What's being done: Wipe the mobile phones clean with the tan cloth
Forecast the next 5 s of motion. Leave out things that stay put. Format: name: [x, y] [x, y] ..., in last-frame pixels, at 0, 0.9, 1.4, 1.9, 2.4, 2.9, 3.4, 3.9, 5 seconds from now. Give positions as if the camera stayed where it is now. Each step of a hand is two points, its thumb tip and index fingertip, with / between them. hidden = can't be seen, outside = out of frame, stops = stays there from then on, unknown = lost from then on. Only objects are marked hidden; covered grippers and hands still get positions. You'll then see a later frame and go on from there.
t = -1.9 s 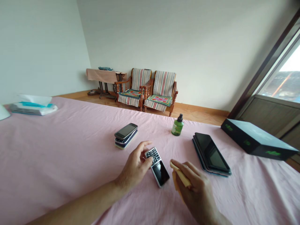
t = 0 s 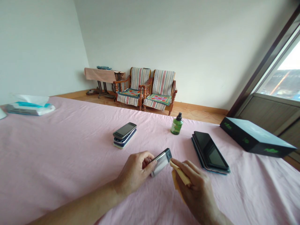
silver keypad phone: [161, 162] [163, 169] [163, 173] [161, 172] [163, 172] [163, 172] [164, 172] [162, 167] [164, 171]
tan cloth: [180, 173] [169, 180] [166, 162] [169, 170] [167, 167] [166, 159] [165, 159] [166, 180] [172, 163]
left hand: [158, 162]/[156, 164] [167, 191]/[164, 156] [167, 194]/[167, 161] [167, 196]/[166, 164] [166, 195]/[167, 163] [166, 194]/[165, 162] [166, 192]/[164, 163] [166, 192]/[167, 161] [166, 196]/[166, 159]
right hand: [176, 172]/[170, 162] [169, 179]/[161, 181] [168, 164]/[162, 166] [168, 168]/[163, 171] [168, 168]/[162, 168] [166, 160]/[159, 159] [165, 158]/[158, 158] [165, 179]/[161, 188] [172, 164]/[164, 164]

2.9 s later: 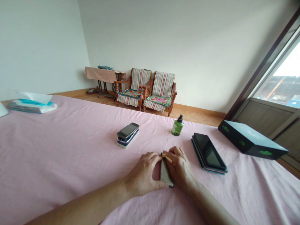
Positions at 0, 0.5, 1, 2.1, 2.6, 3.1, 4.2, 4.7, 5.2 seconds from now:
tan cloth: [168, 159] [167, 159] [169, 178] [173, 163] stops
right hand: [168, 159]/[162, 159] [167, 157]/[160, 157] [168, 177]/[165, 185] [174, 163]/[166, 163] [173, 161]/[165, 162] [173, 159]/[165, 160] [174, 159]/[165, 161] [174, 161]/[167, 162] [174, 162]/[165, 162]

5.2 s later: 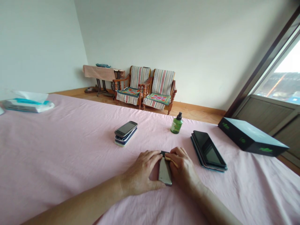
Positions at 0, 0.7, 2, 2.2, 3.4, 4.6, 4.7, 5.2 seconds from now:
silver keypad phone: [165, 168] [166, 169] [165, 167] [163, 170] [162, 157] [163, 161] [163, 160] [186, 148]
tan cloth: [171, 161] [166, 156] [165, 156] [169, 168] [181, 164] [197, 175] [197, 175] [200, 171]
left hand: [166, 189]/[167, 158] [165, 189]/[167, 158] [164, 188]/[165, 151] [164, 189]/[164, 149] [159, 169]/[163, 146] [160, 181]/[170, 140] [161, 179]/[172, 139] [189, 162]/[189, 131]
right hand: [172, 160]/[163, 160] [168, 155]/[160, 156] [167, 154]/[159, 157] [168, 167]/[158, 169] [173, 159]/[170, 160] [189, 172]/[184, 173] [189, 171]/[184, 172] [193, 167]/[187, 166]

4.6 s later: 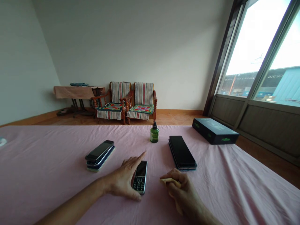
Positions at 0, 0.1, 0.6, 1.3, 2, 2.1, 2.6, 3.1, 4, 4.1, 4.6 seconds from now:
silver keypad phone: [140, 177] [141, 176] [164, 156] stops
tan cloth: [171, 182] [171, 182] [174, 177] [174, 178] [173, 178] [173, 178] [173, 177] [173, 180] [152, 176] [151, 182] [154, 197]
dark touchscreen phone: [100, 151] [100, 151] [100, 151] [100, 151] [103, 150] [103, 150] [132, 176] [140, 182] [144, 193] stops
left hand: [139, 201]/[147, 152] [140, 198]/[148, 151] [168, 171]/[165, 139] [148, 158]/[149, 140] [101, 153]/[103, 145] [103, 155]/[105, 145] [130, 186]/[136, 164] [139, 211]/[136, 159] outside/[146, 174] stops
right hand: [163, 182]/[160, 185] [163, 180]/[160, 183] [168, 175]/[163, 175] [166, 176]/[163, 177] [168, 179]/[162, 179] [168, 179]/[162, 180] [169, 178]/[162, 177] [169, 181]/[161, 179] [153, 176]/[144, 179] [151, 181]/[144, 185] [153, 195]/[144, 201]

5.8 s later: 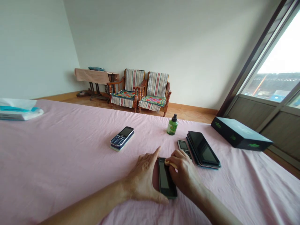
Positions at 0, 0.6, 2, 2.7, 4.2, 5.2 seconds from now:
tan cloth: [171, 164] [166, 164] [166, 168] [173, 184] [184, 190] [184, 187]
left hand: [168, 204]/[161, 148] [167, 203]/[161, 147] [168, 203]/[163, 152] [167, 204]/[165, 159] stops
right hand: [171, 164]/[164, 167] [169, 163]/[161, 167] [167, 167]/[159, 172] [177, 189]/[164, 196] [187, 195]/[175, 206] [188, 192]/[178, 201]

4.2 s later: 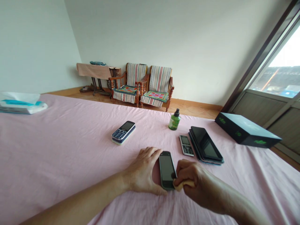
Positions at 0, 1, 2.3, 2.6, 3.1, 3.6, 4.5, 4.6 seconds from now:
tan cloth: [184, 184] [184, 181] [171, 155] [171, 164] [173, 161] [174, 158] [169, 162] [169, 158]
dark touchscreen phone: [167, 170] [169, 170] [169, 171] [168, 171] [169, 170] [168, 161] stops
left hand: [168, 197]/[168, 155] [168, 197]/[167, 155] [170, 192]/[167, 155] [169, 192]/[166, 155] [168, 192]/[167, 156] [163, 177]/[167, 166] [165, 178]/[166, 177] [165, 178]/[166, 177]
right hand: [188, 189]/[175, 199] [189, 186]/[178, 195] [172, 155]/[165, 160] [170, 163]/[165, 171] [175, 161]/[169, 166] [177, 160]/[167, 162] [172, 160]/[165, 167] [171, 157]/[164, 163]

